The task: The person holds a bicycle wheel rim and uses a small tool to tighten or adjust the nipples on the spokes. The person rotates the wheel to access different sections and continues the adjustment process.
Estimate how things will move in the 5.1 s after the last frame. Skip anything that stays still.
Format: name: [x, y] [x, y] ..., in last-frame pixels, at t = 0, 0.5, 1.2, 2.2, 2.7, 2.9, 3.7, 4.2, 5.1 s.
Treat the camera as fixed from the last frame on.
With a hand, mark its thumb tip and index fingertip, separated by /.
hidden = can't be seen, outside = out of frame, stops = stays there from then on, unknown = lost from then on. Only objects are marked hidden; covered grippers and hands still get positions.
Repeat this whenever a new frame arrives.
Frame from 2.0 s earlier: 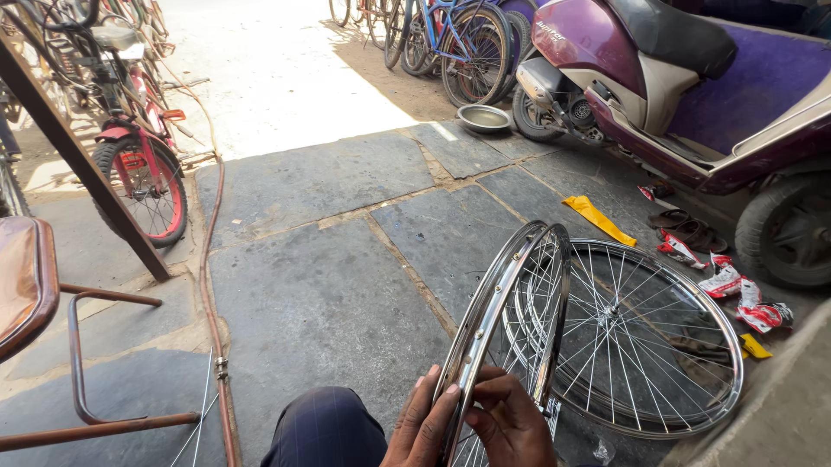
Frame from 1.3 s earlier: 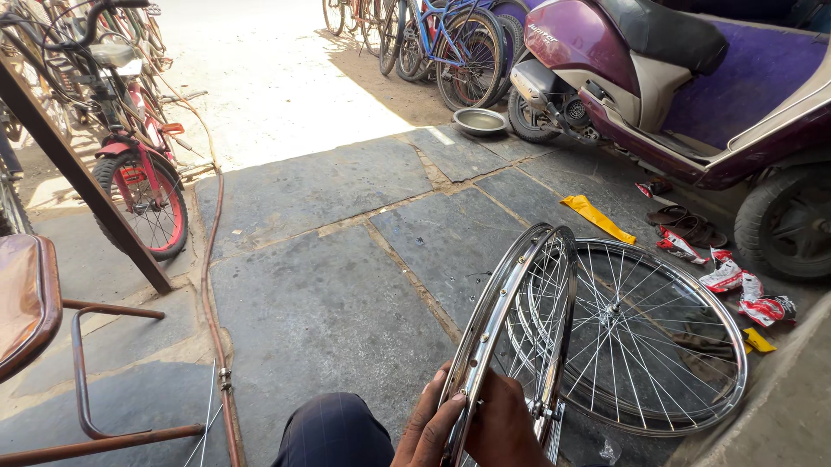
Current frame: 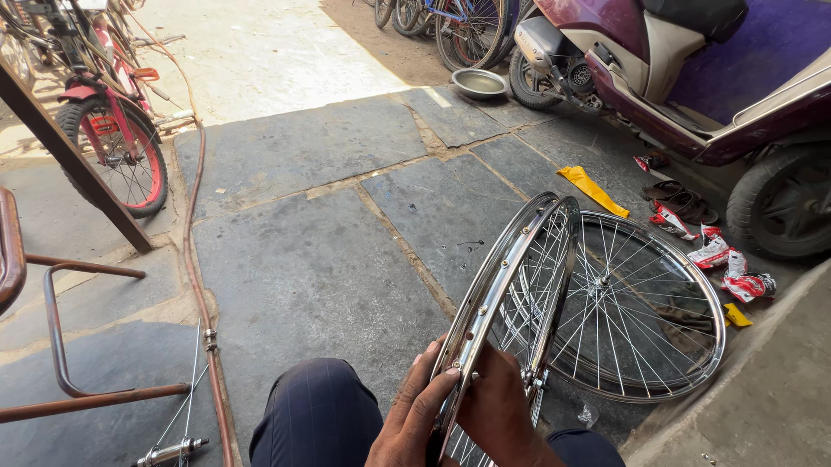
small metal spoke wrench: [474, 376] [471, 391] [467, 413] [488, 381] [483, 390] [480, 395] [493, 397] [491, 372] [487, 372]
left hand: [475, 441]/[454, 369] [477, 440]/[455, 370] [434, 441]/[439, 413] [453, 437]/[455, 386] [450, 435]/[451, 384] [447, 443]/[452, 384] [440, 445]/[440, 418] [447, 444]/[461, 369] [435, 441]/[451, 368]
right hand: [438, 365]/[442, 340] [445, 372]/[442, 356] [469, 411]/[463, 398] [461, 364]/[479, 344] [452, 375]/[459, 358] [465, 402]/[473, 378] [491, 395]/[508, 387] [493, 374]/[484, 354] [458, 386]/[470, 364]

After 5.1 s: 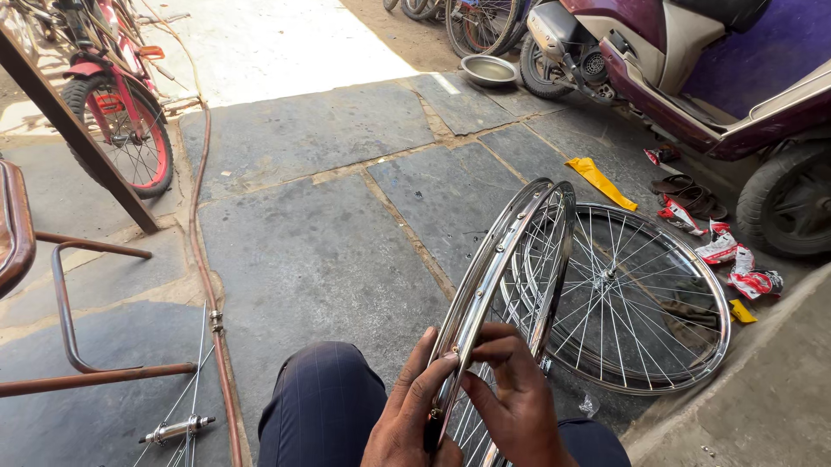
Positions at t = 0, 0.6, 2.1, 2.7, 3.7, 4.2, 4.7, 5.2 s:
chrome spoked bicycle wheel: [506, 328] [510, 330] [506, 330] [499, 327] [499, 295] [494, 296] [504, 306] [493, 330]
small metal spoke wrench: [486, 364] [484, 364] hidden hidden hidden hidden hidden [464, 387]
left hand: [434, 430]/[451, 359] [439, 438]/[456, 362] [437, 436]/[451, 364] [433, 416]/[434, 387] [455, 392]/[458, 369] unknown
right hand: [459, 377]/[471, 354] [451, 358]/[482, 321] [443, 375]/[453, 338] [458, 400]/[454, 381] [406, 359]/[427, 334] [412, 358]/[437, 333] [428, 366]/[454, 341] [448, 398]/[456, 360]

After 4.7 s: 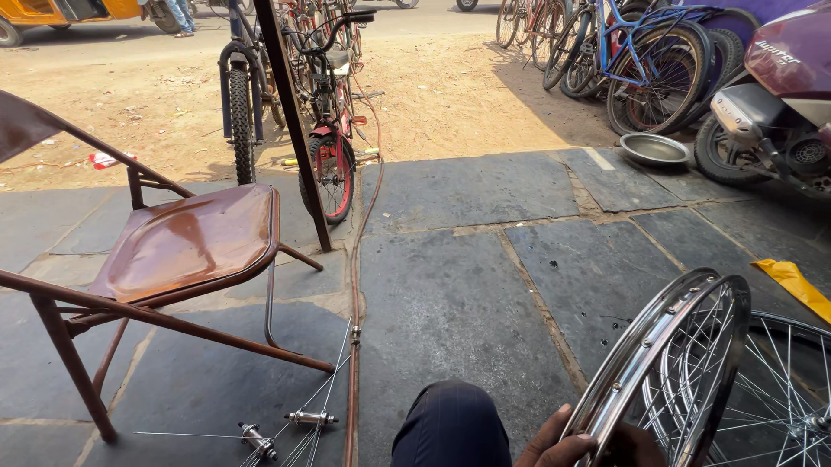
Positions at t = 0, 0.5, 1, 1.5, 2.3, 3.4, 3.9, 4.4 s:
chrome spoked bicycle wheel: [660, 381] [649, 404] [650, 401] [647, 401] [639, 403] [660, 410] [659, 403] [657, 403]
small metal spoke wrench: hidden [609, 454] [612, 459] [617, 450] hidden [617, 449] [623, 444] [625, 445]
left hand: outside/[611, 447] outside/[581, 433] outside/[583, 441] outside/[583, 443] outside/[582, 437] outside/[600, 409] outside/[593, 424] outside/[593, 427]
right hand: [560, 421]/[590, 404] [588, 460]/[604, 422] [595, 457]/[615, 432] [600, 451]/[617, 429] [573, 454]/[585, 424] [605, 440]/[620, 419] [598, 436]/[619, 417] [588, 425]/[612, 399]

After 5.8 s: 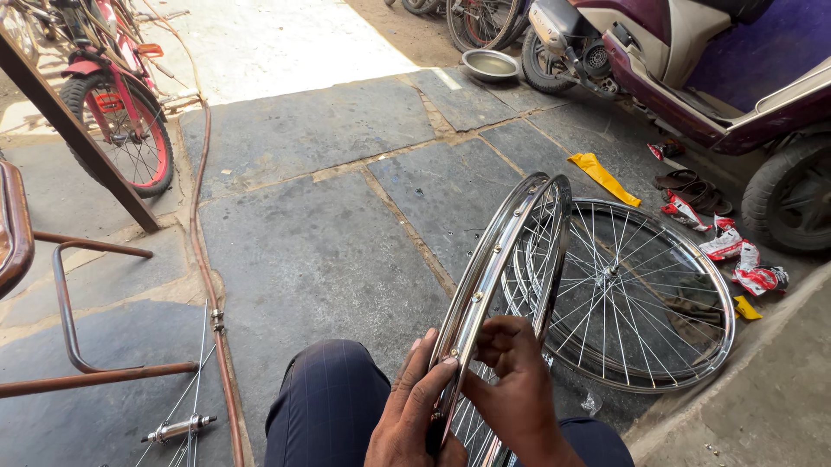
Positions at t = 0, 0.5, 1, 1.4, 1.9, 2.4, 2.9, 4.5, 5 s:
chrome spoked bicycle wheel: [503, 324] [500, 328] [502, 321] [499, 329] [499, 326] [494, 328] [496, 329] [479, 314] [495, 268]
left hand: [434, 430]/[449, 366] [431, 413]/[442, 364] [434, 411]/[433, 380] [457, 427]/[439, 362] [456, 413]/[445, 363] [458, 427]/[445, 365] [457, 435]/[452, 370] [437, 411]/[431, 370] unknown
right hand: [455, 364]/[471, 335] [464, 351]/[464, 337] [463, 363]/[450, 355] [438, 356]/[447, 332] [449, 364]/[455, 337] [451, 383]/[462, 355] [460, 378]/[477, 353] [446, 324]/[463, 309] [335, 298]/[344, 273]

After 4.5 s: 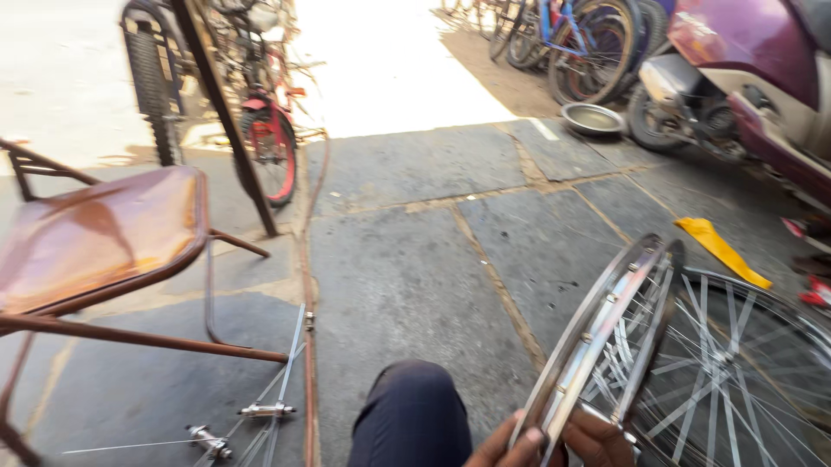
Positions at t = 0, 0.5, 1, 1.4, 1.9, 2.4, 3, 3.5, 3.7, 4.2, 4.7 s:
chrome spoked bicycle wheel: [604, 363] [627, 319] [642, 346] [612, 368] [620, 373] [620, 377] [619, 376] [623, 378] [623, 376] [621, 376] [614, 378]
right hand: [567, 366]/[588, 354] [455, 318]/[467, 296] [473, 354]/[482, 323] [555, 409]/[583, 387] [552, 397]/[579, 367] [545, 398]/[563, 370] [546, 410]/[553, 382] [550, 408]/[556, 382] [571, 430]/[583, 405] [559, 426]/[566, 387] [592, 446]/[600, 433]

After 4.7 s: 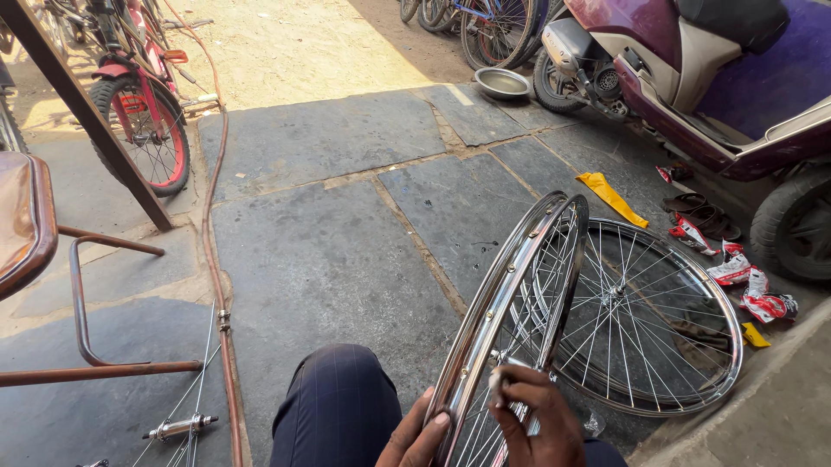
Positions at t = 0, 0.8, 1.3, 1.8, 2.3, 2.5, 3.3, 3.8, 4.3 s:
small metal spoke wrench: [497, 381] [484, 388] [475, 392] [487, 405] [481, 391] [476, 394] [469, 399] [474, 382] [476, 388]
left hand: [438, 431]/[437, 398] [467, 440]/[453, 390] [452, 420]/[454, 387] [441, 430]/[448, 400] [450, 421]/[450, 379] [447, 413]/[454, 374] [442, 416]/[446, 379] [443, 415]/[444, 382] [447, 418]/[450, 384]
right hand: [494, 404]/[499, 392] [454, 404]/[461, 369] [454, 401]/[461, 363] [478, 404]/[490, 391] [474, 392]/[469, 371] [447, 382]/[460, 344] [452, 397]/[464, 371] [443, 381]/[465, 348] [440, 378]/[456, 349]

